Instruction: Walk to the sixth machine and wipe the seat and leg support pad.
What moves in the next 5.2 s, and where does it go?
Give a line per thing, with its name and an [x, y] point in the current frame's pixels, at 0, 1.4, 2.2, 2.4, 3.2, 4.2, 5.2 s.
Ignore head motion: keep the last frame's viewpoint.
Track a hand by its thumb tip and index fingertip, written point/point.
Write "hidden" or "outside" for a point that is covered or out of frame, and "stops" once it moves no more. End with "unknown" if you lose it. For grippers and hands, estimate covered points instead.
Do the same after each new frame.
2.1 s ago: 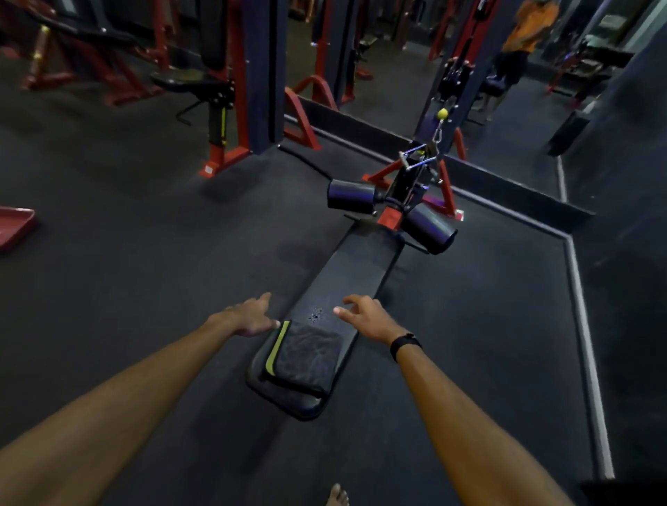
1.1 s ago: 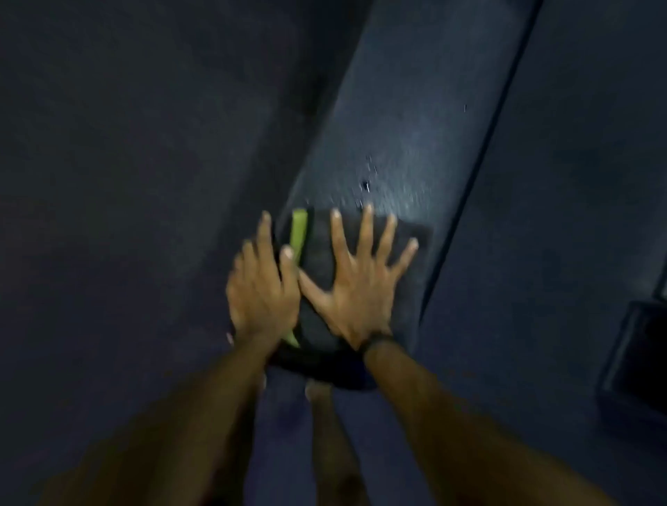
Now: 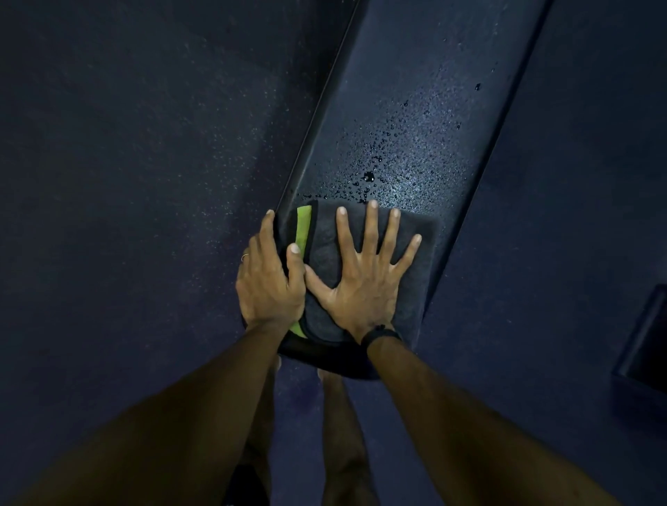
gray and lime-green cleaning cloth: [359, 272] [362, 305] [409, 235] [416, 191] [406, 301] [443, 222] [331, 135]
left hand: [292, 242]/[269, 214] [307, 246]/[269, 214] [284, 243]/[265, 216] stops
right hand: [304, 262]/[348, 210] [357, 291]/[377, 263] [411, 251]/[436, 210] [379, 182]/[422, 154] [409, 307]/[449, 291] [463, 196]/[486, 196] [285, 138]/[298, 126]

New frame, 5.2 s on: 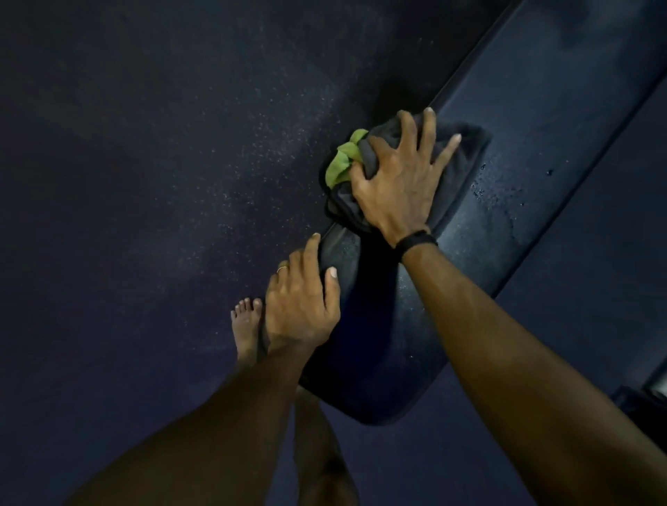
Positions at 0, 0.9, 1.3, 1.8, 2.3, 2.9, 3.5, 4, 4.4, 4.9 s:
gray and lime-green cleaning cloth: [401, 172] [288, 324] [350, 396] [439, 323] [394, 348] [414, 302] [487, 231] [461, 295] [437, 345] [513, 260]
left hand: [329, 267]/[311, 237] [246, 227]/[250, 228] [291, 244]/[297, 249] [296, 248]/[296, 272] [297, 251]/[295, 271] [297, 251]/[298, 275] [294, 252]/[297, 276] [294, 250]/[296, 273] stops
right hand: [360, 163]/[371, 153] [229, 347]/[247, 335] [333, 417]/[327, 399] [453, 330]/[486, 308] [351, 369]/[391, 363] [376, 301]/[416, 282] [459, 228]/[496, 224] [444, 287]/[482, 283] [418, 343]/[459, 339] [507, 248]/[548, 254]

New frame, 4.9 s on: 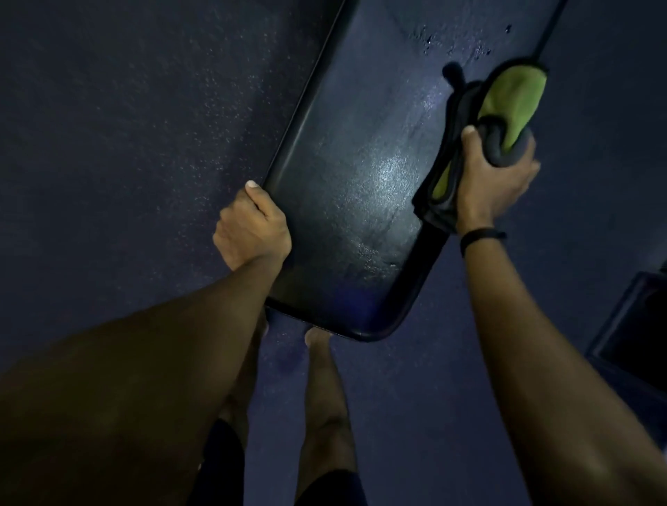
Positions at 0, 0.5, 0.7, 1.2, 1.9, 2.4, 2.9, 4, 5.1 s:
gray and lime-green cleaning cloth: [483, 141] [377, 317] [355, 315] [277, 286] [360, 107] [401, 196] [392, 246] [482, 151] outside
left hand: [245, 182]/[257, 205] [248, 179]/[257, 198] [240, 181]/[247, 184] [165, 184]/[194, 196] [205, 146]/[225, 157] [245, 122]/[252, 134] [305, 24]/[294, 76] [327, 22]/[330, 84] [324, 25]/[318, 93]
right hand: [472, 126]/[520, 125] [352, 333]/[394, 309] [333, 341]/[350, 303] [242, 305]/[240, 263] [320, 94]/[355, 69] [386, 188]/[419, 161] [357, 263]/[388, 222] [491, 110]/[499, 138] outside

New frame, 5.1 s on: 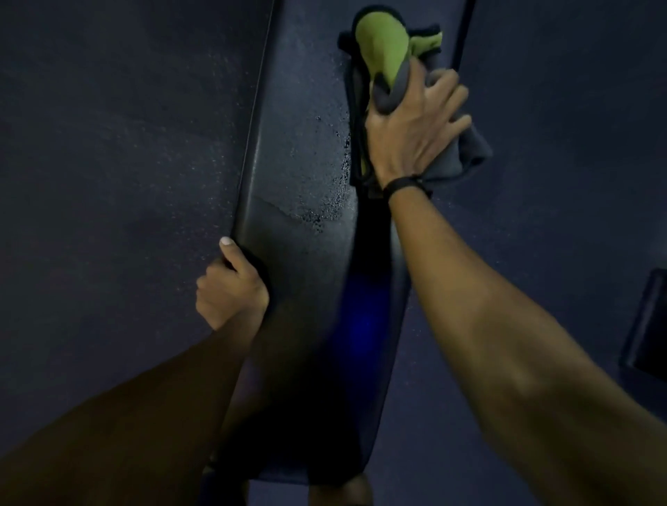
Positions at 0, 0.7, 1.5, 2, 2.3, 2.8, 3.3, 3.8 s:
gray and lime-green cleaning cloth: [406, 110] [363, 182] [320, 161] [324, 296] [303, 119] [276, 337] [256, 193] [287, 193]
left hand: [221, 237]/[240, 270] [220, 237]/[240, 268] [223, 238]/[241, 264] [223, 239]/[239, 266] [221, 237]/[242, 265] [137, 269]/[191, 260] [118, 227]/[167, 223] [134, 225]/[168, 227]
right hand: [380, 106]/[407, 77] [329, 174]/[351, 146] [278, 152]/[304, 132] [285, 305]/[308, 272] [255, 109]/[284, 90] [227, 361]/[246, 323] [232, 216]/[233, 187] [255, 193]/[275, 168]

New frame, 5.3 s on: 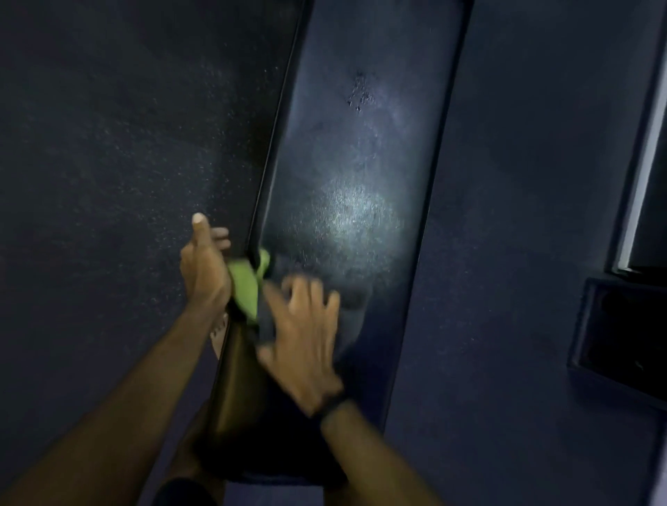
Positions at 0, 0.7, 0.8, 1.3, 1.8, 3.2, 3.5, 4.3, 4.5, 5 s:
gray and lime-green cleaning cloth: [297, 303] [354, 260] [385, 268] [426, 154] [451, 61] outside [384, 179] [333, 93] outside [310, 9]
left hand: [194, 215]/[232, 233] [261, 99]/[285, 139] [277, 89]/[276, 130] [282, 87]/[276, 136] [284, 86]/[277, 133] [281, 84]/[275, 121] [281, 88]/[273, 124] [244, 87]/[258, 117] [233, 78]/[251, 108] [213, 121]/[188, 133]
right hand: [256, 323]/[264, 291] [320, 277]/[334, 240] [361, 285]/[380, 248] [416, 154]/[445, 137] [453, 33]/[484, 30] outside [349, 191]/[369, 161] [307, 98]/[322, 82] outside [277, 11]/outside

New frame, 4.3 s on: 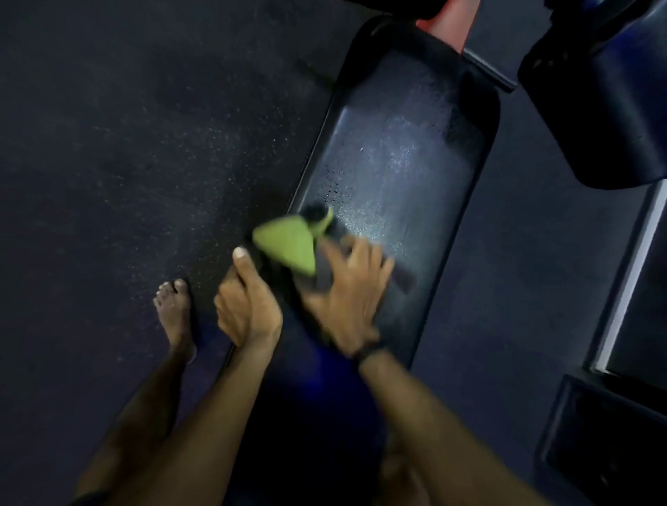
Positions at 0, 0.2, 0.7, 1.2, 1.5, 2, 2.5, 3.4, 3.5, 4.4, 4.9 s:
gray and lime-green cleaning cloth: [325, 261] [359, 148] [315, 168] [268, 248] [284, 229] [369, 180] [373, 288] [395, 214] [339, 259] [342, 333] [325, 342]
left hand: [232, 250]/[246, 258] [222, 237]/[240, 246] [194, 274]/[169, 263] [152, 226]/[132, 213] [179, 240]/[183, 238] [185, 243]/[215, 253] [241, 236]/[246, 236] [269, 245]/[253, 220] [258, 257]/[243, 232] [252, 262]/[239, 255] [223, 232]/[237, 239]
right hand: [296, 267]/[316, 243] [326, 132]/[352, 125] [280, 166]/[301, 151] [237, 269]/[244, 248] [247, 240]/[254, 213] [340, 177]/[365, 161] [339, 282]/[367, 263] [359, 196]/[386, 190] [304, 269]/[331, 244] [310, 334]/[333, 303] [289, 362]/[311, 319]

